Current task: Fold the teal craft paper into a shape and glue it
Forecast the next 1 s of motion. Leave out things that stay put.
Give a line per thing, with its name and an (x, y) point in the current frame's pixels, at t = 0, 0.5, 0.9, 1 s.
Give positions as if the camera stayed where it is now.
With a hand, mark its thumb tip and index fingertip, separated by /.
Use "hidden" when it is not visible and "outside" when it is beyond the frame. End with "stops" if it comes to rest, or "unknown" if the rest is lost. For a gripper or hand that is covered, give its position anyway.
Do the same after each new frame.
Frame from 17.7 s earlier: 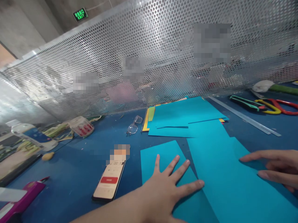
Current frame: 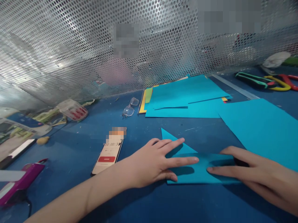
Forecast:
left hand: (181, 179)/(195, 159) (169, 167)/(195, 172) (184, 179)/(194, 166) (182, 176)/(194, 166)

